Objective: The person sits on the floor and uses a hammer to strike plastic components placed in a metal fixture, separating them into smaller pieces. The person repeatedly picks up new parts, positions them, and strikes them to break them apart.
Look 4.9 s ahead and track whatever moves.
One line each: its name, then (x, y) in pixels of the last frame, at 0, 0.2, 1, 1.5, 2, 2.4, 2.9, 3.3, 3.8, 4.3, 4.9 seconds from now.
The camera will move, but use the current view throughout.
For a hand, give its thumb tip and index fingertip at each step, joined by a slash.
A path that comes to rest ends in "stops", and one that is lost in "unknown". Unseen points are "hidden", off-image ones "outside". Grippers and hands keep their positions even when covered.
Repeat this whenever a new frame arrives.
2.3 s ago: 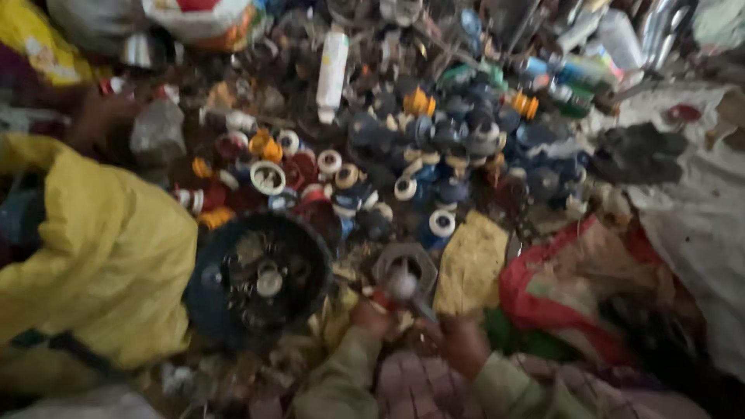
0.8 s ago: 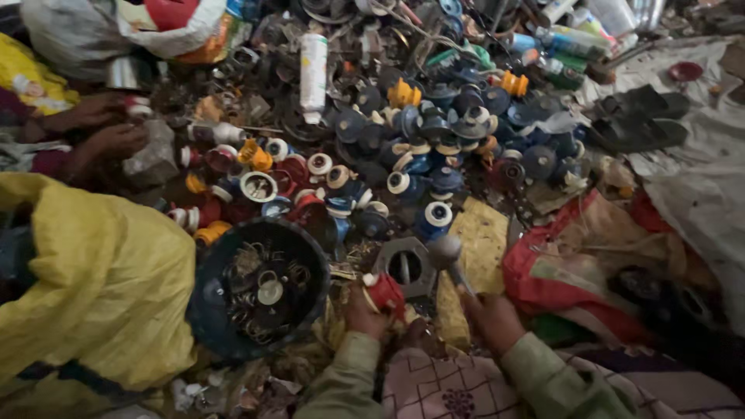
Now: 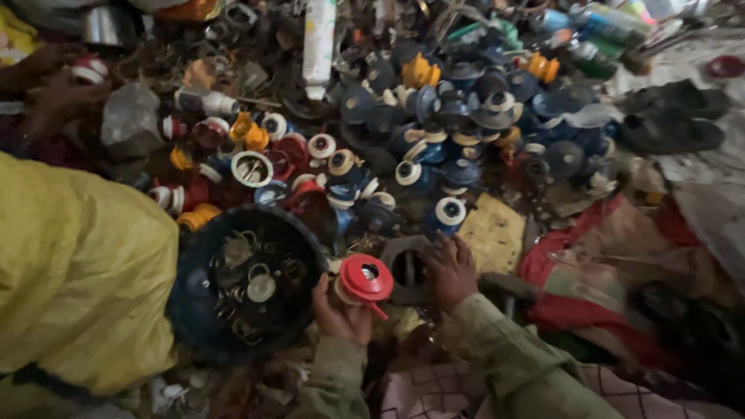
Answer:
red and white plastic flask lid: (362, 283) (367, 288) (386, 291) (376, 306) (417, 308) (431, 310) (385, 272) (384, 292) (384, 284) (400, 290) (398, 285)
metal hammer: (509, 299) (509, 299) (509, 299) (509, 299) (509, 299) (509, 299) (509, 299) (497, 311) (498, 306) (503, 299) (479, 270)
left hand: (321, 279)/(340, 265) (326, 273)/(347, 271) (352, 272)/(377, 278) (343, 277)/(355, 283) (402, 295)/(402, 284) (385, 286)/(411, 291) (368, 284)/(371, 269) (406, 304)/(374, 274) (407, 305)/(399, 287) (417, 312)/(383, 276) (418, 309)/(392, 306)
right hand: (428, 273)/(425, 253) (418, 265)/(420, 254) (391, 260)/(392, 235) (454, 330)/(455, 307) (439, 320)/(433, 298) (441, 331)/(450, 287) (443, 317)/(465, 270) (484, 308)/(490, 295) (473, 317)/(499, 316) (493, 296)/(496, 302) (484, 332)/(488, 299)

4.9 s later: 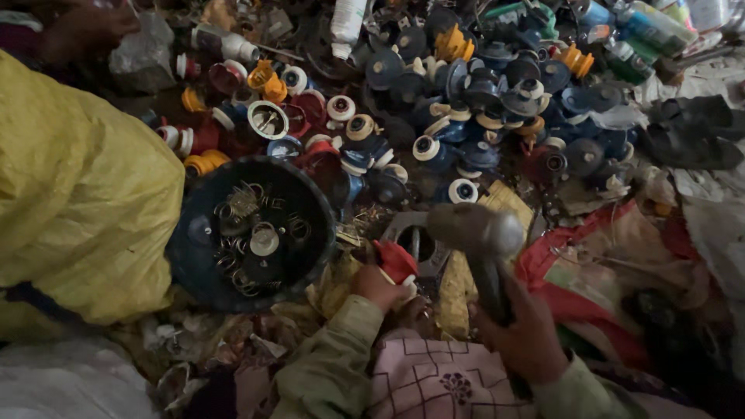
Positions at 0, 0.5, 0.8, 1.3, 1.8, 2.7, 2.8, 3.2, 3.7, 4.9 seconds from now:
red and white plastic flask lid: (396, 263) (394, 265) (392, 262) (396, 265) (397, 263) (387, 270) (386, 269) (378, 268) (388, 275) (458, 313)
metal hammer: (482, 256) (446, 279) (442, 288) (554, 315) (467, 270) (504, 272) (496, 287) (494, 307) (503, 315) (514, 305)
left hand: (413, 288)/(388, 282) (411, 287)/(390, 268) (407, 292)/(389, 284) (410, 286)/(373, 242) (409, 286)/(370, 244) (405, 275)/(395, 263) (405, 279)/(396, 260) (396, 287)/(368, 247) (404, 288)/(378, 252) (479, 345)/(461, 335)
right hand: (478, 317)/(487, 285) (453, 330)/(464, 291) (435, 322)/(448, 297) (472, 336)/(485, 316) (466, 324)/(477, 291) (489, 304)/(512, 269) (477, 314)/(507, 269) (448, 332)/(462, 320) (461, 293)/(453, 284) (475, 290)/(458, 293)

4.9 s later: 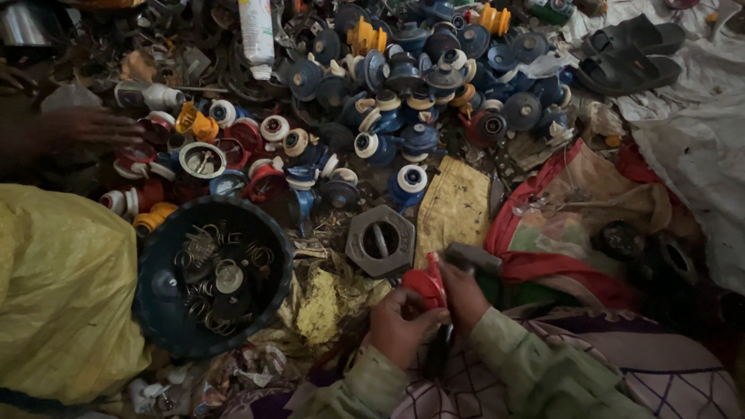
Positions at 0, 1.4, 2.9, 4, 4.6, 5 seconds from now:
red and white plastic flask lid: (426, 286) (433, 285) (426, 283) (410, 300) (419, 289) (446, 263)
left hand: (445, 312)/(429, 307) (413, 295)/(399, 285) (415, 296)/(394, 286) (402, 297)/(394, 269) (360, 340)/(349, 298) outside
right hand: (441, 260)/(427, 267) (449, 254)/(430, 262) (442, 281)/(433, 268) (412, 296)/(405, 284) (440, 263)/(423, 266) (455, 248)/(441, 241)

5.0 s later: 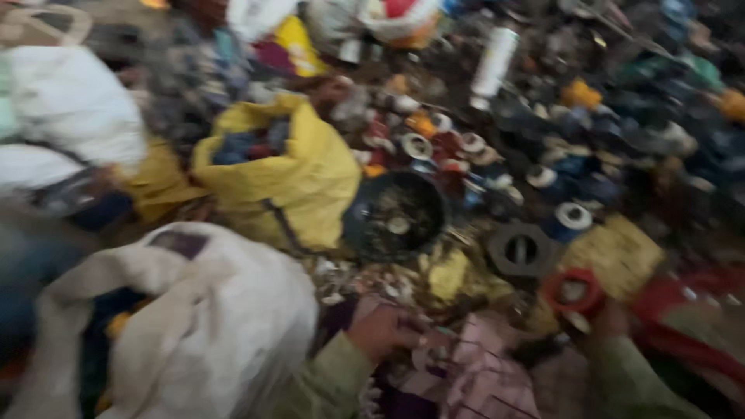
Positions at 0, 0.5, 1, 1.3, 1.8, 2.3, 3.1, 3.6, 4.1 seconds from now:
red and white plastic flask lid: (574, 293) (569, 300) (613, 308) (631, 310) (582, 301) (599, 303) (576, 290) (581, 307) (548, 311)
red-handled pliers: hidden hidden hidden hidden hidden hidden (465, 286) (513, 340) (536, 345)
left hand: (421, 337)/(425, 327) (369, 300)/(375, 298) (432, 312)/(429, 309) (480, 299)/(470, 293) (486, 291)/(472, 285) (474, 300)/(459, 297) (452, 294)/(452, 302) (477, 365)/(494, 354) (524, 377)/(528, 369)
right hand: (588, 282)/(577, 275) (593, 292)/(576, 282) (639, 300)/(603, 300) (655, 307)/(624, 301) (615, 297)/(593, 283) (632, 296)/(605, 281) (603, 287)/(587, 284) (634, 291)/(589, 282) (584, 297)/(557, 289)

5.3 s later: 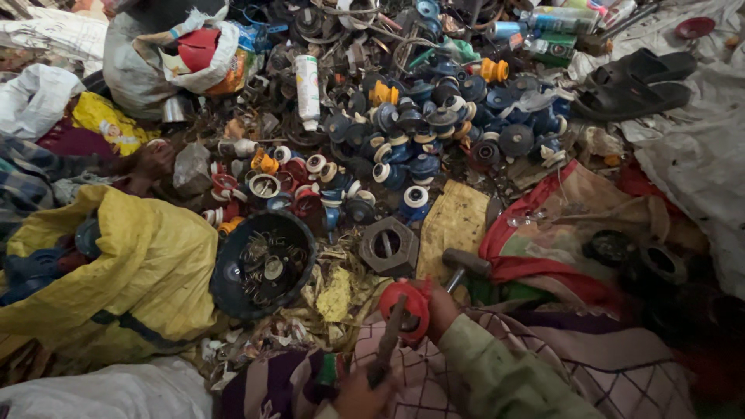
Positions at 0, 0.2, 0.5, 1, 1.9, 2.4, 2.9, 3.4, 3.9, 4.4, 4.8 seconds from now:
red and white plastic flask lid: (405, 310) (407, 296) (422, 289) (428, 299) (417, 308) (414, 307) (409, 309) (385, 309) (405, 309) stops
red-handled pliers: (389, 341) (394, 346) (387, 354) (412, 355) (403, 352) (399, 356) (386, 358) (359, 361) (383, 358) (385, 357) (379, 361)
left hand: (397, 376)/(392, 376) (393, 385)/(394, 391) (375, 376)/(391, 385) (388, 374)/(400, 378) (398, 376)/(422, 368) (387, 379)/(390, 368) (386, 379)/(384, 366) (383, 382)/(381, 371) (380, 383)/(377, 373) (377, 383)/(375, 374) (374, 383)/(371, 374)
right hand: (410, 275)/(406, 285) (417, 269)/(409, 275) (426, 260)/(414, 269) (433, 258)/(412, 271) (427, 270)/(397, 279) (417, 275)/(405, 281) (414, 272)/(399, 280) (407, 269)/(374, 278) (410, 273)/(400, 284) (408, 276)/(397, 286) (409, 275)/(394, 283)

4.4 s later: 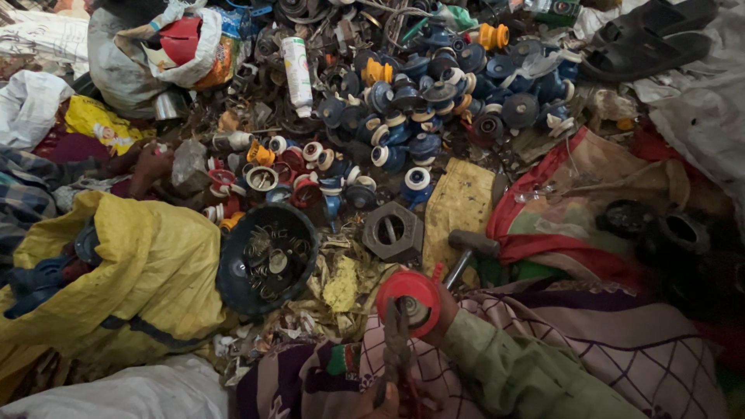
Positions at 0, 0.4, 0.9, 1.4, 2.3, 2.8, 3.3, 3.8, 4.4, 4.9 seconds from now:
red and white plastic flask lid: (409, 303) (409, 303) (412, 295) (429, 284) (413, 269) (399, 253) (413, 260) (365, 252) (376, 252) (377, 250)
metal hammer: (467, 255) (467, 255) (467, 255) (467, 255) (467, 255) (467, 255) (467, 255) (453, 264) (469, 256) (451, 235)
red-handled pliers: (397, 349) (391, 353) (374, 359) (180, 283) (401, 348) (384, 353) hidden hidden hidden hidden
left hand: (390, 375)/(387, 366) (386, 375)/(384, 367) (368, 380)/(369, 374) (295, 326)/(292, 325) (375, 370)/(365, 370) (367, 364)/(371, 364) (362, 325)/(336, 283) (377, 276)/(344, 246) (393, 262)/(361, 244) (393, 261)/(355, 239)
right hand: (413, 269)/(402, 279) (414, 267)/(398, 276) (428, 265)/(404, 274) (439, 252)/(418, 261) (437, 250)/(412, 246) (415, 253)/(401, 250) (431, 253)/(418, 250) (445, 242)/(462, 242) (449, 271)/(462, 279) (446, 262)/(454, 254)

